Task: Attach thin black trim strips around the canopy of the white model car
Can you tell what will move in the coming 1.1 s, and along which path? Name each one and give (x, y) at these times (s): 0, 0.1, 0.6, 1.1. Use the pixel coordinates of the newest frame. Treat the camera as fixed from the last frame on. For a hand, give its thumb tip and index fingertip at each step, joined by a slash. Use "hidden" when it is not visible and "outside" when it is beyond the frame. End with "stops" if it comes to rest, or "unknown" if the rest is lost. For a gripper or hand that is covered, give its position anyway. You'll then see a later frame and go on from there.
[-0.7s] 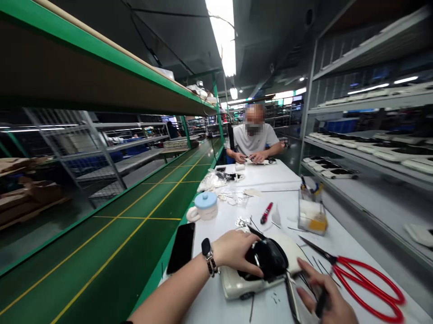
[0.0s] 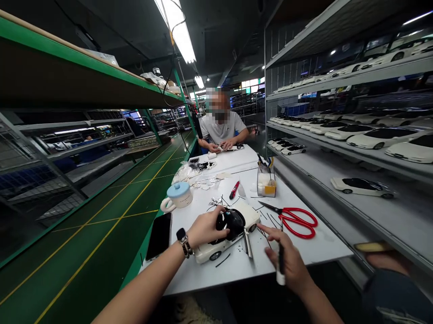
white model car with black canopy: (228, 229) (224, 228) (216, 225) (212, 224)
black tweezers: (281, 252) (295, 244) (233, 235) (237, 219)
left hand: (228, 231)/(227, 213) (223, 231)/(225, 213) (186, 225)/(188, 218) (195, 239)/(198, 238)
right hand: (268, 244)/(268, 239) (281, 234)/(272, 231) (230, 239)/(231, 239) (228, 221)/(234, 223)

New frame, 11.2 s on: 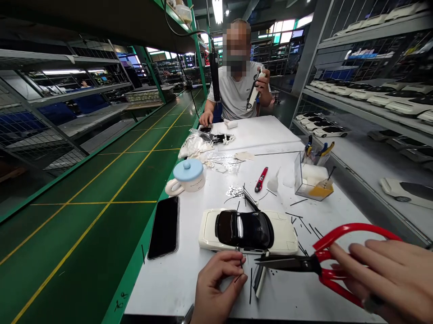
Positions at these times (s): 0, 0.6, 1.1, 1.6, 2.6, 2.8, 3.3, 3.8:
red-handled scissors: (328, 261) (303, 256) (312, 258) (326, 251) (348, 240) stops
black tweezers: (369, 304) (353, 266) (363, 270) hidden hidden (308, 284) (280, 269) (278, 272)
small white glue bottle: (273, 183) (273, 183) (273, 183) (273, 183) (282, 240) (286, 261) (263, 252) (262, 254)
thin black trim strip: (242, 257) (240, 257) (241, 257) (239, 257) (235, 254) stops
left hand: (242, 276)/(244, 278) (243, 275)/(242, 278) (244, 279)/(242, 284) (238, 284)/(230, 301) (228, 276)/(224, 299) (229, 276)/(224, 298) (228, 273)/(220, 295) (228, 274)/(220, 297)
right hand: (368, 275)/(330, 256) (330, 257)/(304, 250) (343, 261)/(317, 249) unknown

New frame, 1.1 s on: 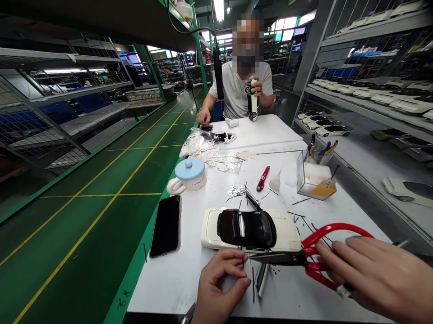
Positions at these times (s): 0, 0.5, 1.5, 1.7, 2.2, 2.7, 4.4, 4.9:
red-handled scissors: (315, 257) (329, 250) (349, 240) stops
black tweezers: (369, 270) hidden hidden (312, 284) (284, 269) (281, 272) hidden (282, 177)
small white glue bottle: (275, 182) (275, 182) (286, 240) (291, 260) (268, 252) (268, 254) hidden (278, 179)
thin black trim strip: (244, 257) (241, 256) (237, 253) (237, 252) (237, 254) (235, 253) (234, 253) (238, 255)
left hand: (247, 278)/(245, 283) (240, 283)/(233, 300) (231, 275)/(226, 298) (231, 275)/(227, 297) (230, 272)/(223, 294) stops

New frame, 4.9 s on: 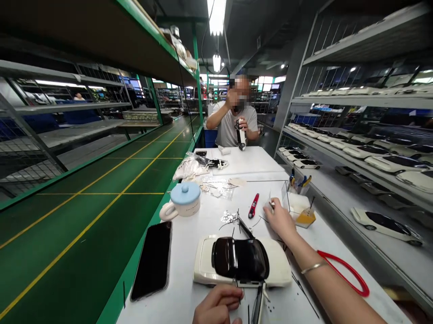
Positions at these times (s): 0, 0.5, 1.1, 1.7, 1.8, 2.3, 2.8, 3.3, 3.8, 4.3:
black tweezers: (272, 205) (297, 236) (294, 294) (292, 287) (288, 280) (274, 266) (284, 279) (280, 280) (270, 277) (270, 276)
right hand: (267, 207)/(270, 203) (305, 215)/(294, 224) (268, 285)/(280, 292) (267, 285)/(283, 288) (266, 280)/(280, 281) (260, 270)/(268, 268) (268, 278)/(278, 281) (264, 278)/(275, 281) (259, 272)/(266, 276) (260, 272)/(262, 282)

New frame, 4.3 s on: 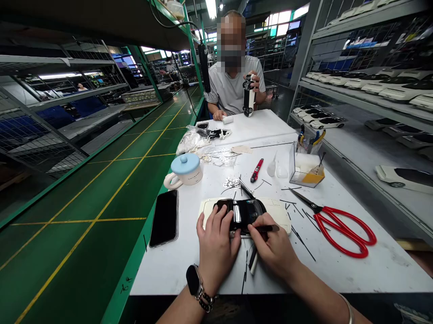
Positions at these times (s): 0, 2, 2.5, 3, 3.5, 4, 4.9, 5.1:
white model car with black canopy: (244, 217) (238, 216) (238, 216) (244, 218) (240, 225) (203, 238) (262, 211) (263, 211)
black tweezers: (262, 229) (282, 246) (285, 248) (398, 215) (372, 158) (345, 162) (307, 226) (354, 255)
thin metal applicator pin: (320, 162) hidden hidden (344, 186) (329, 160) (324, 163) (329, 163) (329, 163)
left hand: (235, 228)/(235, 213) (201, 230)/(203, 220) (217, 241)/(216, 225) (227, 237)/(217, 198) (223, 244)/(218, 207) (204, 264)/(176, 239) (232, 239)/(228, 198) (235, 241)/(230, 205)
right hand: (253, 226)/(254, 233) (262, 231)/(264, 226) (264, 232)/(267, 228) (367, 187)/(383, 185) (344, 150)/(352, 151) (332, 159)/(333, 156) (297, 231)/(299, 230) (366, 244)/(325, 229)

